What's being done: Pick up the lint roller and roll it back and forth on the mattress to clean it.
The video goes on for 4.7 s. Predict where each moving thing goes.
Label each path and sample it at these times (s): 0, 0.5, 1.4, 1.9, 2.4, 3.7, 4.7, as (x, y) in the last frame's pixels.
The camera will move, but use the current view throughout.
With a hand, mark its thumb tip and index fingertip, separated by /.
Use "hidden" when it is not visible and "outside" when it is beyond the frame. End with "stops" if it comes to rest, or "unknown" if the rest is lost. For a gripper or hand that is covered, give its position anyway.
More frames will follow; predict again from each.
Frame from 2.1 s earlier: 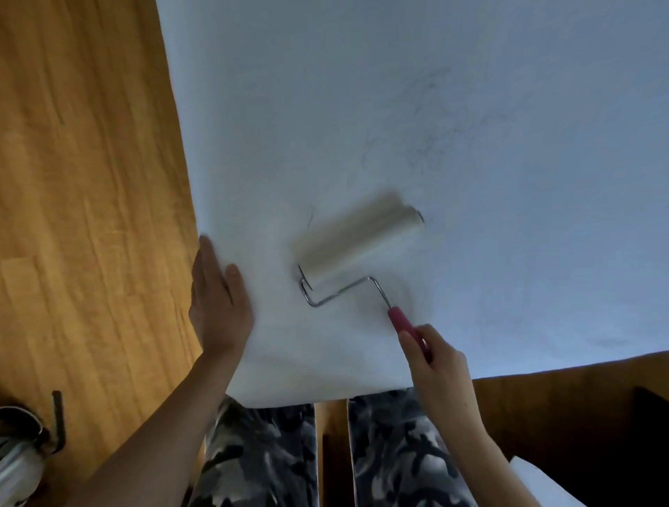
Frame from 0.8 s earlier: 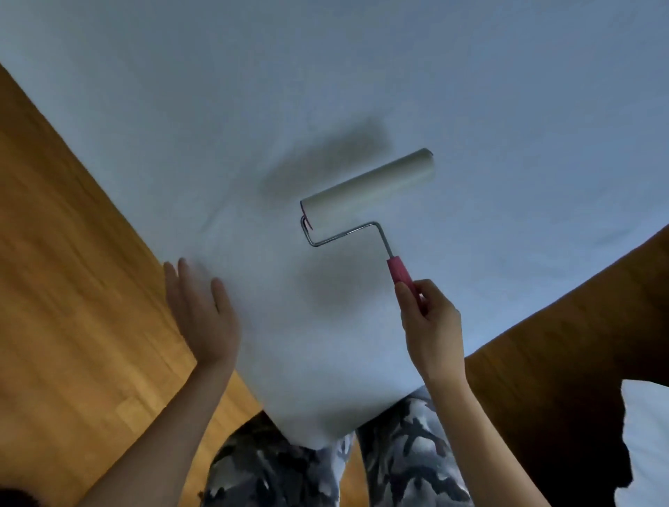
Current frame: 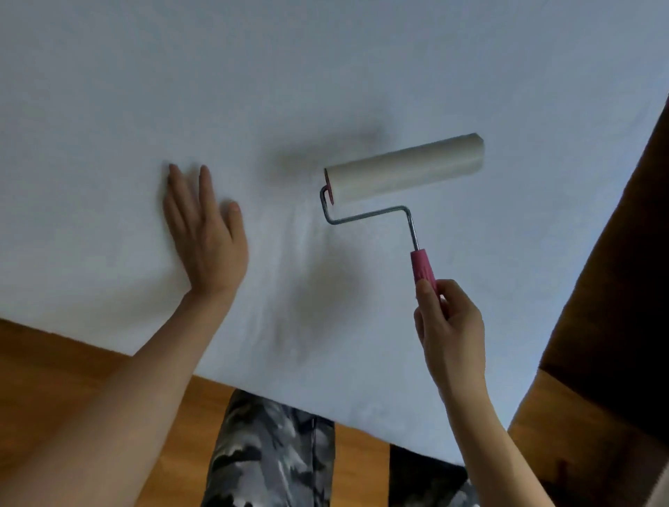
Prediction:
lint roller with pink handle: (405, 168) (368, 304) (365, 113) (368, 285) (367, 346) (420, 395) (396, 336)
left hand: (224, 202)/(199, 171) (236, 216)/(221, 177) (236, 218)/(220, 177) (236, 216)/(219, 178) (234, 217)/(218, 179) (249, 279)/(222, 243) (244, 274)/(225, 244)
right hand: (420, 283)/(415, 305) (367, 394)/(356, 421) (370, 204)/(357, 222) (370, 373)/(360, 395) (376, 430)/(372, 459) (446, 486)/(440, 505) (426, 421)/(415, 426)

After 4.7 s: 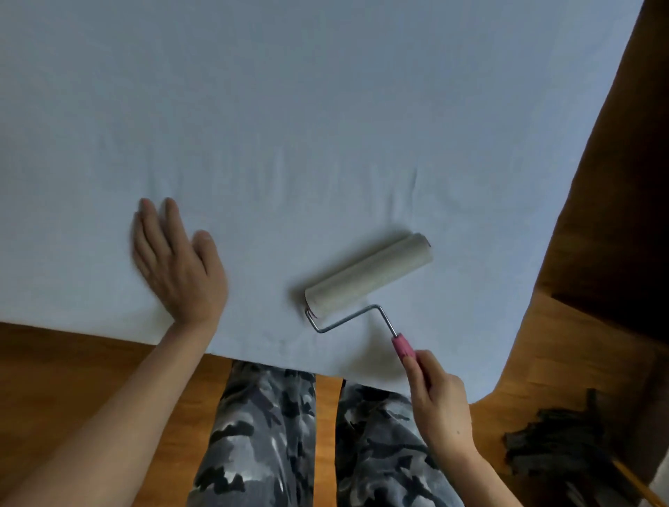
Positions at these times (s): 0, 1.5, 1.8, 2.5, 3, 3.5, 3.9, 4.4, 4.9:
lint roller with pink handle: (368, 276) outside (266, 88) outside outside (326, 128) outside outside (378, 88)
left hand: (189, 233)/(162, 205) (114, 116)/(70, 63) (113, 114)/(70, 62) (110, 113)/(71, 62) (113, 113)/(74, 64) (110, 105)/(72, 62) (190, 11)/outside (196, 19)/outside (190, 20)/outside
right hand: (405, 358)/(398, 365) (266, 91)/(274, 127) (307, 180)/(312, 208) (270, 97)/(280, 138) outside/(222, 27) (366, 220)/(360, 235) (377, 84)/(378, 131) outside (424, 180)/(422, 208)

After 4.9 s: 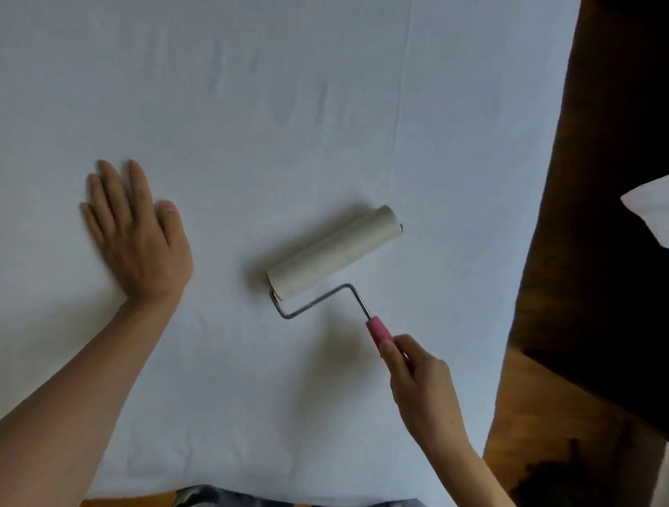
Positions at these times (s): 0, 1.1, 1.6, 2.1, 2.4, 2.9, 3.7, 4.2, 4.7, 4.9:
lint roller with pink handle: (334, 253) (410, 27) (436, 272) (523, 163) (508, 69) (497, 334) (475, 433) (370, 286) (381, 304) (416, 383)
left hand: (156, 204)/(125, 166) (309, 212)/(297, 170) (313, 209)/(299, 170) (374, 209)/(361, 167) (377, 208)/(362, 165) (385, 307)/(375, 264) (376, 413)/(368, 370) (231, 362)/(208, 325) (229, 364)/(207, 328) (221, 370)/(204, 331)
right hand: (381, 343)/(382, 367) (424, 115)/(411, 146) (456, 370)/(448, 392) (515, 237)/(487, 273) (524, 129)/(503, 153) (504, 417)/(482, 443) outside (398, 356)/(395, 376) (411, 386)/(403, 404) (444, 484)/(439, 497)

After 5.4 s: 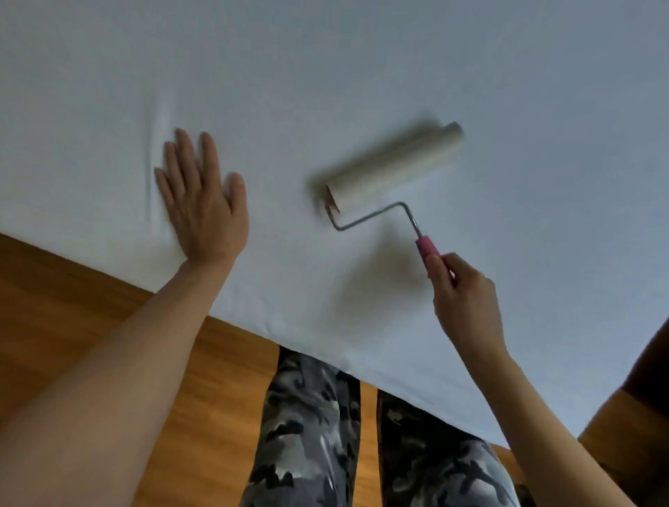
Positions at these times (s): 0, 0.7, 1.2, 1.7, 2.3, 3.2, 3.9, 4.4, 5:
lint roller with pink handle: (396, 169) (282, 88) (322, 204) (528, 431) hidden hidden hidden hidden outside
left hand: (230, 175)/(200, 135) (207, 157)/(181, 115) (194, 213)/(166, 179) (305, 438)/(268, 385) outside unknown
right hand: (428, 254)/(427, 284) (338, 188)/(335, 218) (374, 278)/(381, 303) outside unknown

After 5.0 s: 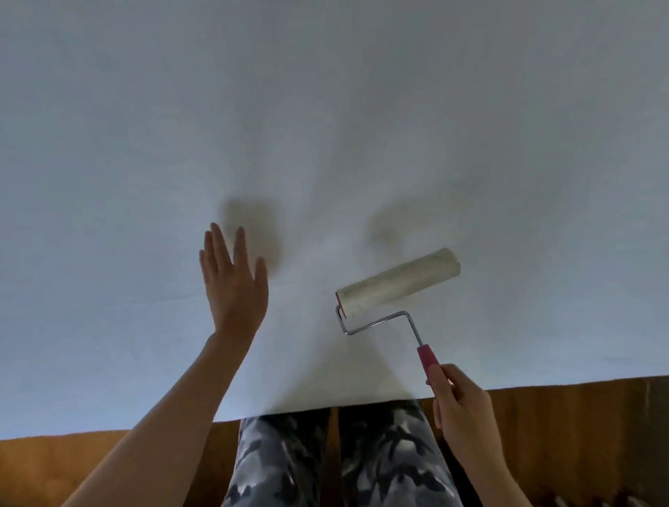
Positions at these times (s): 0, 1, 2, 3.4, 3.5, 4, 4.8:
lint roller with pink handle: (398, 283) (276, 161) (291, 202) (205, 170) (169, 141) (196, 159) (521, 280)
left hand: (258, 258)/(239, 230) (230, 246)/(217, 217) (192, 288)/(166, 263) (192, 287)/(168, 263) (192, 288)/(167, 264) (193, 288)/(169, 264) (398, 250)/(372, 227)
right hand: (427, 373)/(424, 389) (306, 212)/(320, 245) (322, 254)/(338, 277) (249, 211)/(275, 240) (220, 181)/(240, 209) (246, 206)/(262, 228) (578, 352)/(571, 357)

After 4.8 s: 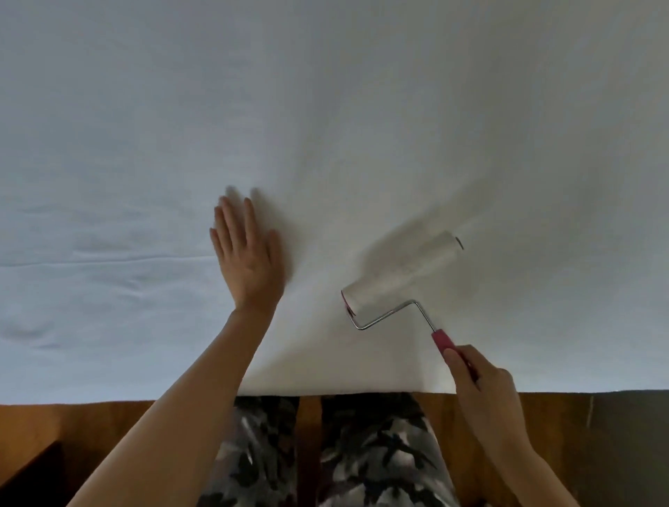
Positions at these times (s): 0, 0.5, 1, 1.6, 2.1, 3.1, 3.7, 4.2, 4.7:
lint roller with pink handle: (402, 274) (398, 225) (270, 23) (412, 264) (351, 148) (428, 271) (164, 142) (287, 221) (340, 264)
left hand: (267, 228)/(244, 201) (255, 199)/(233, 166) (251, 196)/(228, 163) (252, 196)/(229, 163) (251, 197)/(228, 163) (249, 198)/(228, 162) (147, 212)/(122, 184) (129, 219)/(98, 197) (189, 241)/(155, 210)
right hand: (444, 359)/(441, 364) (430, 299)/(425, 310) (324, 79)/(326, 115) (444, 339)/(444, 354) (383, 205)/(396, 237) (479, 344)/(488, 365) (230, 172)/(262, 202) (340, 270)/(359, 297) (394, 322)/(406, 345)

